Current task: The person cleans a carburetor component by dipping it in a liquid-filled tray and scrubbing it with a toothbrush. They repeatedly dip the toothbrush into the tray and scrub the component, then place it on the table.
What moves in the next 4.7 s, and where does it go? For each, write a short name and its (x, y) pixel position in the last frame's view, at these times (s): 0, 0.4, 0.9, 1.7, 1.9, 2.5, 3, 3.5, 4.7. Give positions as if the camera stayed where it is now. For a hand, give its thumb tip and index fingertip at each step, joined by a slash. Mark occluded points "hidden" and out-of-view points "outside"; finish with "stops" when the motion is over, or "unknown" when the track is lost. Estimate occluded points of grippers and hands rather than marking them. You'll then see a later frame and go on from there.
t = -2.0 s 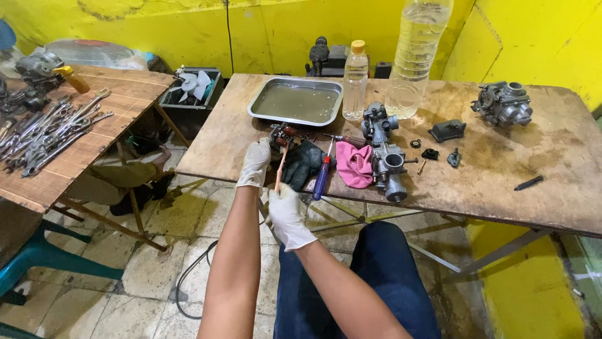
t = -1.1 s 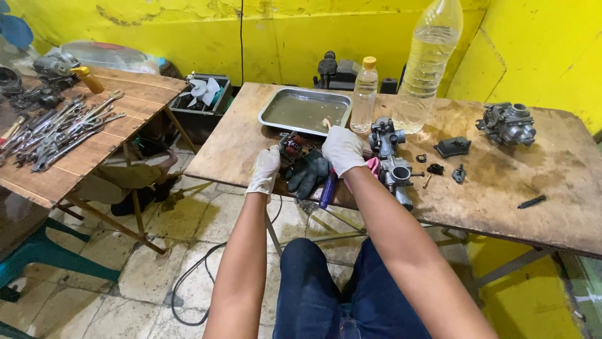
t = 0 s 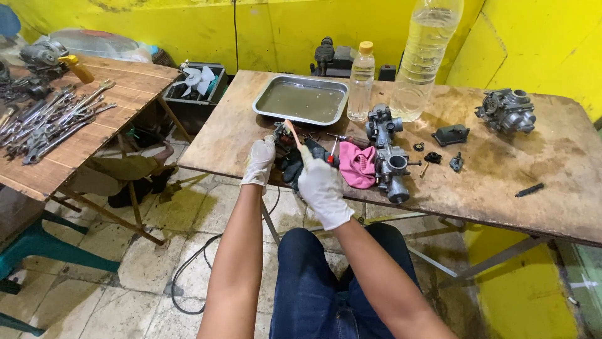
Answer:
pink toothbrush: (298, 143) (286, 158) (305, 156) (305, 147) (298, 155) (292, 175) (312, 157) (324, 126) (323, 126)
left hand: (269, 135)/(272, 149) (270, 136)/(272, 151) (270, 135)/(273, 150) (270, 135)/(269, 149) (270, 135)/(270, 148) (274, 134)/(275, 151) (288, 133)/(283, 151) (286, 133)/(276, 147) (278, 128)/(272, 137)
right hand: (301, 176)/(298, 163) (293, 193)/(288, 172) (306, 179)/(304, 160) (305, 167)/(306, 153) (301, 185)/(300, 164) (297, 199)/(296, 183) (318, 185)/(312, 162) (319, 121)/(323, 122) (325, 139)/(315, 130)

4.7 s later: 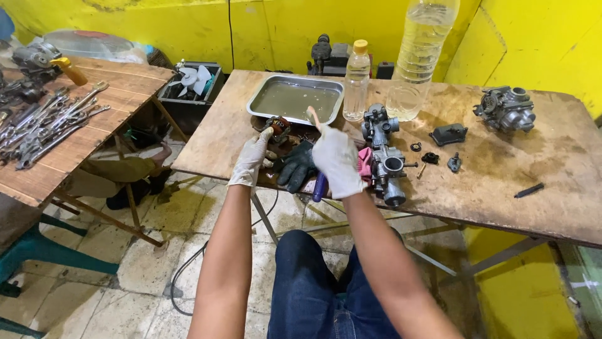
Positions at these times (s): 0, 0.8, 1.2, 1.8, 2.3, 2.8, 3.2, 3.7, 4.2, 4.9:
pink toothbrush: (319, 127) (301, 146) (301, 146) (302, 146) (312, 140) (296, 113) (276, 119) (289, 115) (429, 96) (442, 125)
carburetor body with orange floats: (277, 130) (282, 129) (280, 128) (280, 129) (269, 125) (250, 134) (256, 136) (259, 146) (262, 147) (272, 151)
left hand: (273, 129)/(268, 138) (282, 128)/(274, 151) (288, 131)/(275, 137) (292, 128)/(273, 137) (261, 109)/(275, 128) (237, 125)/(250, 120) (244, 124)/(254, 121) (248, 142)/(255, 140) (261, 145)/(268, 143) (278, 153)/(270, 150)
right hand: (320, 141)/(311, 131) (302, 165)/(302, 151) (302, 166)/(303, 151) (304, 168)/(303, 154) (315, 162)/(311, 145) (292, 144)/(296, 145) (283, 160)/(286, 154) (290, 157)/(296, 154) (395, 139)/(405, 141) (423, 162)/(432, 164)

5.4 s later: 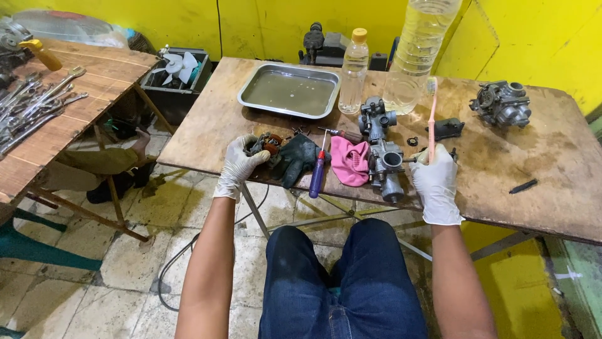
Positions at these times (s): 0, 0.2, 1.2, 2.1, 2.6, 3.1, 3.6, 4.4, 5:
pink toothbrush: (432, 121) (434, 120) (435, 121) (453, 108) (431, 117) (441, 108) (319, 116) (284, 128) (284, 128)
right hand: (419, 157)/(423, 160) (417, 157)/(426, 159) (420, 156)/(426, 158) (418, 146)/(431, 148) (423, 155)/(429, 154) (433, 139)/(430, 158) (330, 125)/(342, 133) (356, 120)/(365, 117) (370, 182)/(385, 140)

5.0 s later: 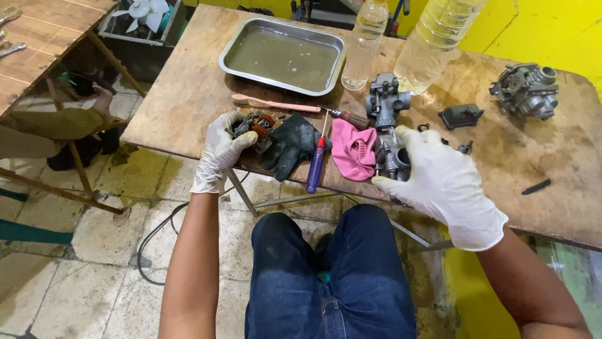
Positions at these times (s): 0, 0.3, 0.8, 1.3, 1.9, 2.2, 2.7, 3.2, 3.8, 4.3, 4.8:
grey metal carburetor: (393, 158) (393, 158) (401, 159) (506, 89) (477, 32) (414, 3) (400, 20) (391, 36) (390, 40) stops
right hand: (380, 182)/(400, 131) (394, 196)/(421, 200) (399, 179)/(423, 199) (528, 93)/(538, 119) (481, 22)/(469, 34) (452, 13)/(445, 21) (430, 24)/(423, 30) (432, 75)/(425, 78) (437, 86)/(429, 87) (439, 48)/(428, 47) (458, 105)/(437, 103)

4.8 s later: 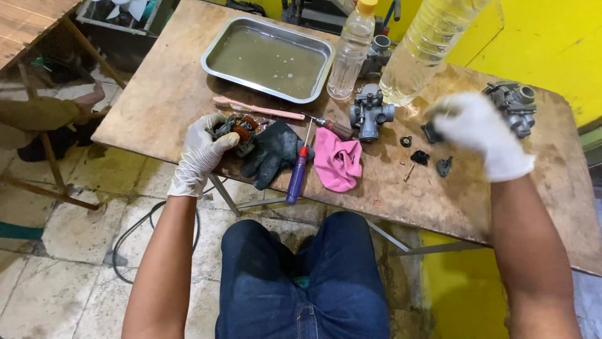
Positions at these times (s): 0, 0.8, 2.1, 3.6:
small brass jet tube: (409, 172) (403, 157) (263, 97) hidden
left hand: (240, 135)/(237, 123) (245, 137)/(237, 126) (243, 143)/(238, 119) (255, 146)/(241, 125)
right hand: (439, 122)/(419, 119) (405, 157)/(402, 158) (258, 95)/(263, 93) (265, 130)/(269, 123)

